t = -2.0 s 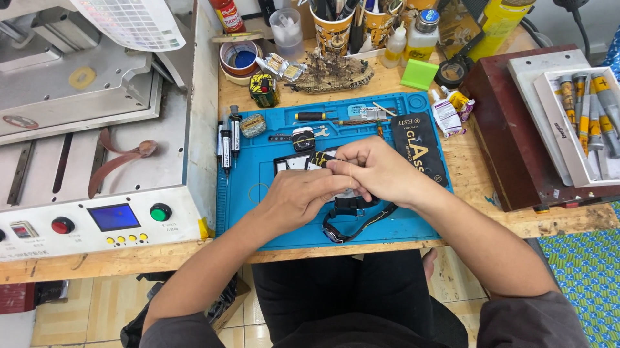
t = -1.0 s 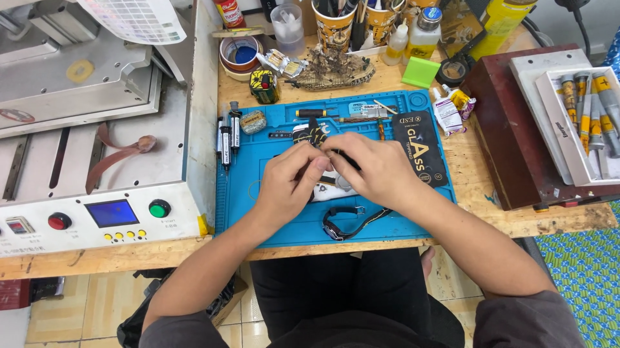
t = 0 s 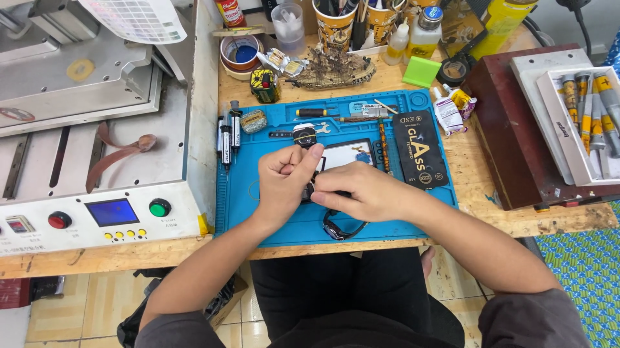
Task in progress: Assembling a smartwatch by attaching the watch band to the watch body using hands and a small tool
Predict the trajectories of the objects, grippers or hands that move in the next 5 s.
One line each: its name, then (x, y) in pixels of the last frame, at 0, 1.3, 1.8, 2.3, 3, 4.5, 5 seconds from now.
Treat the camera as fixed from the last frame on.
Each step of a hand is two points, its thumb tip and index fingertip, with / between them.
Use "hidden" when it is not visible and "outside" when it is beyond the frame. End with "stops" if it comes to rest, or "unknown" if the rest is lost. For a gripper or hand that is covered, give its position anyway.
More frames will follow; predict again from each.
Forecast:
black smartwatch with yellow-patterned band: (312, 184) (314, 149) (318, 150) (318, 147) (320, 150) (327, 150) (328, 156)
small flat silver blade: (372, 110) (372, 110) (372, 110) (373, 112) (374, 114) (343, 143) (338, 155)
left hand: (319, 146)/(288, 181) (317, 149)/(310, 135) (322, 157)/(309, 141) (316, 153)/(306, 136) (317, 156)/(307, 138) (327, 157)/(322, 137) (332, 161)/(333, 140)
right hand: (320, 193)/(307, 197) (390, 101)/(388, 99) (380, 112)/(386, 110) (386, 107)/(390, 103) (383, 115)/(385, 110) (350, 138)/(340, 134) (344, 143)/(338, 143)

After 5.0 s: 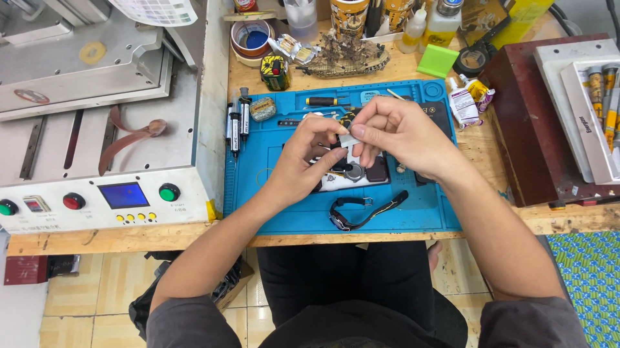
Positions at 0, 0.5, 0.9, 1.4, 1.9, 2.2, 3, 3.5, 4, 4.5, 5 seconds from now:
black smartwatch with yellow-patterned band: (337, 143) (339, 140) (336, 140) (337, 140) (337, 143) (337, 144) (337, 143) (334, 136) (329, 133) stops
small flat silver blade: (348, 140) (347, 143) (347, 132) (345, 134) (344, 136) (343, 139) (344, 136) (404, 73) (392, 91) (393, 97) (394, 107)
left hand: (341, 149)/(343, 127) (343, 149)/(347, 134) (340, 146)/(342, 130) (341, 146)/(342, 128) (343, 149)/(344, 127) (343, 150)/(345, 129) (343, 149)/(345, 124) (340, 149)/(328, 106) (334, 149)/(316, 109) (335, 147)/(321, 111) (340, 145)/(323, 113)
right hand: (354, 130)/(348, 130) (352, 130)/(348, 128) (353, 122)/(350, 121) (351, 124)/(348, 123) (350, 122)/(347, 121) (349, 125)/(347, 125) (350, 120)/(348, 121) (417, 64)/(414, 66) (397, 82)/(399, 85) (373, 90)/(373, 95) (337, 159)/(325, 119)

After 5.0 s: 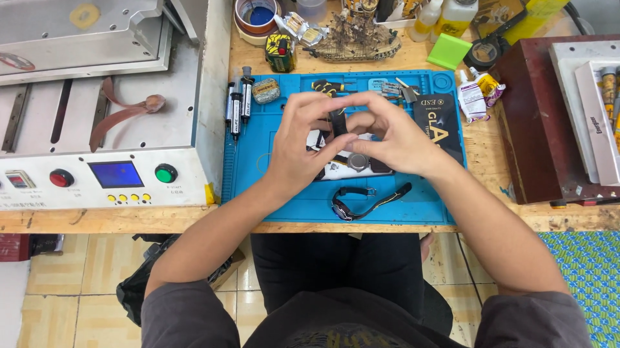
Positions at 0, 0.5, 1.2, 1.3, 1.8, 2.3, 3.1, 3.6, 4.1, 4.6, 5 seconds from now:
black smartwatch with yellow-patterned band: (338, 121) (353, 112) (395, 87) (384, 87) (334, 116) (338, 115) (337, 111) (342, 116) (351, 106) (377, 106) (354, 100)
left hand: (353, 132)/(340, 97) (320, 107)/(311, 81) (294, 91)/(292, 82) (296, 94)/(291, 88) (345, 126)/(336, 122) (338, 124)/(336, 123) (341, 124)/(339, 124) (343, 125)/(337, 126) (348, 115)/(346, 116) (317, 110)/(314, 112) (357, 112)/(344, 103)
right hand: (346, 147)/(337, 105) (366, 120)/(359, 84) (403, 93)/(403, 65) (388, 100)/(390, 69) (344, 136)/(335, 116) (348, 130)/(340, 113) (347, 128)/(343, 112) (353, 124)/(346, 115) (363, 121)/(358, 116) (380, 112)/(375, 101) (365, 114)/(362, 102)

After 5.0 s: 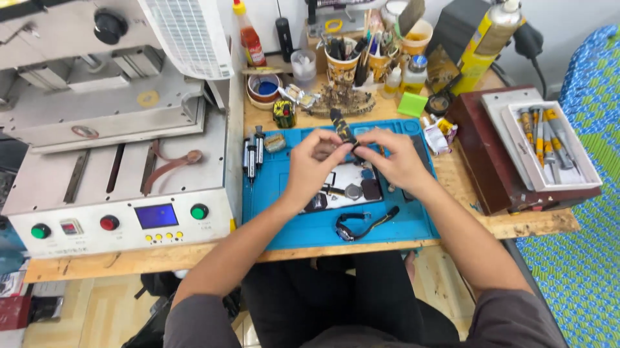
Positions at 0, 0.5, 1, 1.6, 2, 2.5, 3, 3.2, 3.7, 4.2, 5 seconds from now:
black smartwatch with yellow-patterned band: (348, 140) (335, 142) (337, 146) (341, 149) (343, 148) (342, 148) (341, 148) (342, 145) (341, 145) (341, 147) (346, 149)
left hand: (351, 147)/(341, 142) (340, 151)/(335, 146) (339, 150)/(334, 150) (343, 155)/(337, 154) (344, 153)/(340, 152) (343, 152)/(340, 149) (343, 153)/(340, 151) (344, 153)/(339, 149) (340, 152)/(337, 151) (341, 152)/(336, 150) (345, 158)/(341, 150)
right hand: (356, 149)/(354, 141) (344, 152)/(341, 143) (347, 153)/(346, 149) (347, 155)/(347, 151) (349, 151)/(348, 148) (350, 152)/(350, 149) (349, 151)/(350, 148) (348, 151)/(349, 149) (351, 148)/(351, 148) (345, 152)/(347, 148) (352, 154)/(354, 152)

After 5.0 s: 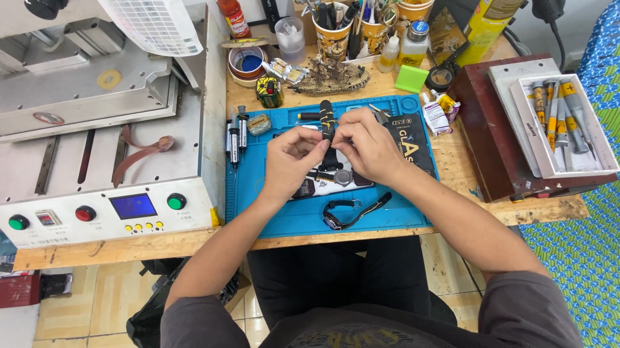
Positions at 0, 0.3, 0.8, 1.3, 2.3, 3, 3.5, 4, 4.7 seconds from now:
left hand: (328, 144)/(324, 135) (329, 146)/(325, 139) (321, 142)/(318, 137) (317, 140)/(320, 139) (320, 134)/(324, 134) (326, 139)/(326, 134) (324, 139)/(324, 131) (319, 136)/(320, 133) (323, 138)/(325, 135)
right hand: (335, 141)/(338, 138) (330, 143)/(331, 141) (333, 135)/(335, 132) (333, 138)/(329, 135) (339, 144)/(330, 141) (331, 140)/(332, 145) (328, 150)/(325, 154) (327, 154)/(320, 157) (334, 136)/(335, 135)

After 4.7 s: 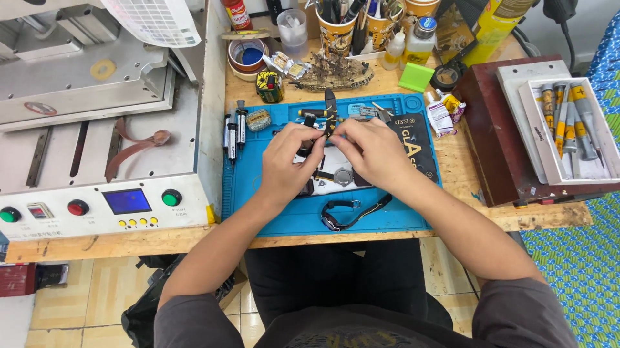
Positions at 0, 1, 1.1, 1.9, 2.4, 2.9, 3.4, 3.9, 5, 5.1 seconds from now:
black smartwatch with yellow-patterned band: (328, 130) (319, 131) (325, 132) (324, 135) (330, 132) (331, 129) (328, 136) (325, 139) (332, 143) (332, 142)
left hand: (322, 138)/(323, 135) (316, 127)/(315, 121) (316, 132)/(317, 125) (317, 136)/(320, 114) (322, 138)/(316, 110) (332, 146)/(338, 133) (327, 143)/(329, 138) (318, 140)/(316, 138) (328, 144)/(323, 142) (327, 143)/(324, 140)
right hand: (333, 136)/(334, 134) (333, 165)/(319, 169) (348, 140)/(335, 139) (348, 125)/(341, 119) (340, 138)/(334, 130) (338, 137)/(341, 136) (339, 138)/(332, 141) stops

